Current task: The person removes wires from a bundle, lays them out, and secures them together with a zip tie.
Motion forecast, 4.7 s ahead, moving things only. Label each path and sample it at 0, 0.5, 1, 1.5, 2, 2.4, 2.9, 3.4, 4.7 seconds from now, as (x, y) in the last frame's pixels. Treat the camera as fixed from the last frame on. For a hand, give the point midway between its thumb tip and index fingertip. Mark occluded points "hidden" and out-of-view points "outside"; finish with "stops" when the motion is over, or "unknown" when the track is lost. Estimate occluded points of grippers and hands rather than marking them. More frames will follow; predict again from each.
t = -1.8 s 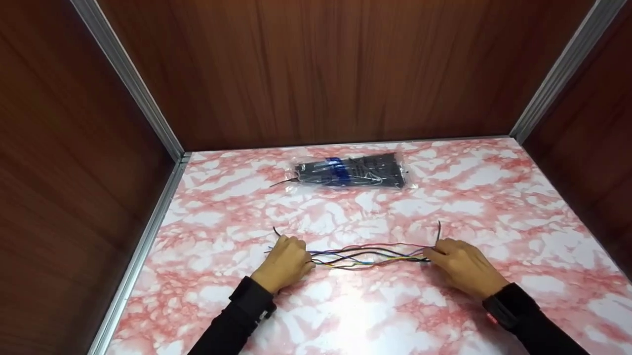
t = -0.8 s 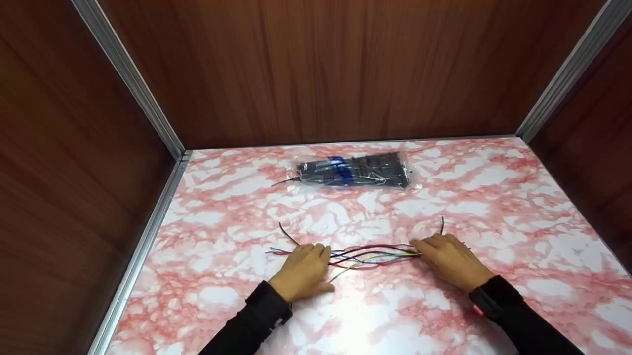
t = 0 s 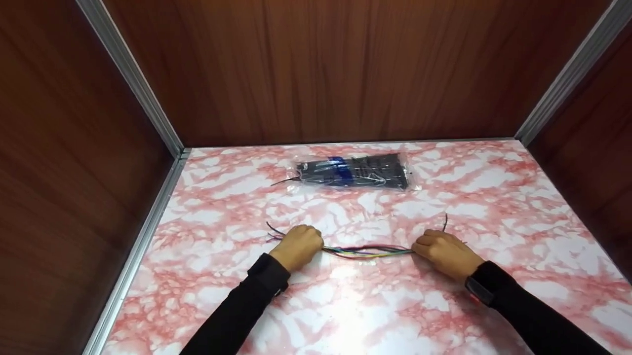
bundle of multicolored wires: (365, 251) (364, 246) (362, 233) (361, 233) (373, 248) (377, 254) (371, 256) stops
black zip tie: hidden hidden hidden (416, 179) (444, 219) (441, 227) (438, 236) (392, 276) (354, 270)
left hand: (319, 244) (320, 245) (318, 243) (319, 244) (325, 248) (326, 248) (332, 245) (333, 247) (331, 236)
right hand: (424, 249) (411, 221) (414, 171) (434, 183) (470, 247) (459, 239) (442, 232) (420, 279) (381, 286)

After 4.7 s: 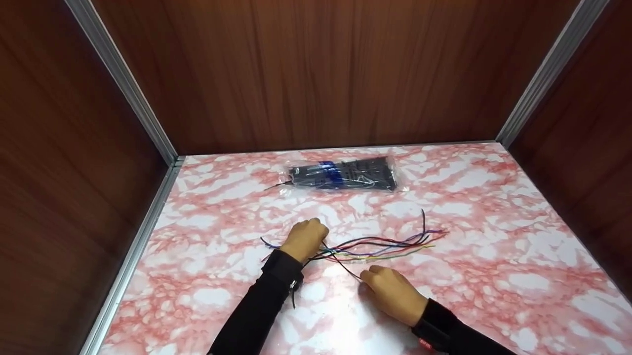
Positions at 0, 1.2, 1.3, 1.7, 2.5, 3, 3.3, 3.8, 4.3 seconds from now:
black zip tie: (346, 268) (341, 269) (341, 269) (341, 260) (335, 249) (341, 250) stops
left hand: (323, 236) (322, 225) (324, 225) (336, 227) (338, 213) (341, 220) stops
right hand: (371, 282) (359, 287) (360, 285) (361, 257) (365, 238) (363, 232) stops

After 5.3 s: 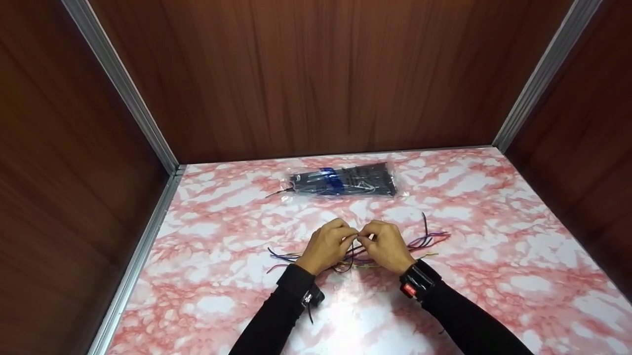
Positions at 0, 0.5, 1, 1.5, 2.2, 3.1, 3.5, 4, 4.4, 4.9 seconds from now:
black zip tie: (351, 258) (346, 254) (355, 234) (369, 227) (368, 230) (366, 242) (367, 241) (368, 243) (338, 263) (328, 295)
left hand: (361, 233) (355, 237) (347, 239) (336, 247) (334, 250) (327, 257) (331, 260) (334, 260) (329, 257) (324, 256)
right hand: (363, 236) (371, 233) (387, 219) (413, 206) (409, 202) (404, 200) (409, 197) (397, 253) (396, 263) (392, 270)

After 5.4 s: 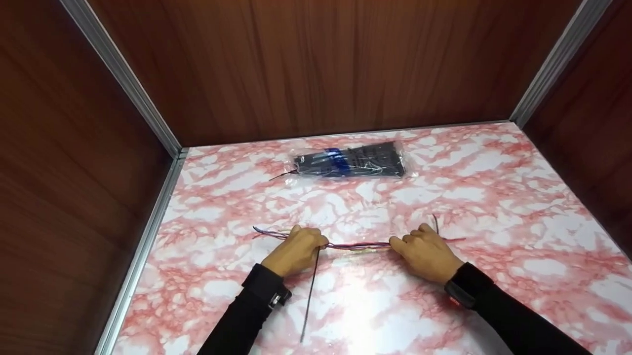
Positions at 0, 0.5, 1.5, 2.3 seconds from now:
bundle of multicolored wires: (360, 247) (359, 234) (357, 226) (352, 197)
black zip tie: (311, 291) (310, 291) (322, 260) (331, 235)
left hand: (324, 246) (323, 238) (315, 225) (309, 197)
right hand: (402, 245) (407, 235) (408, 225) (403, 192)

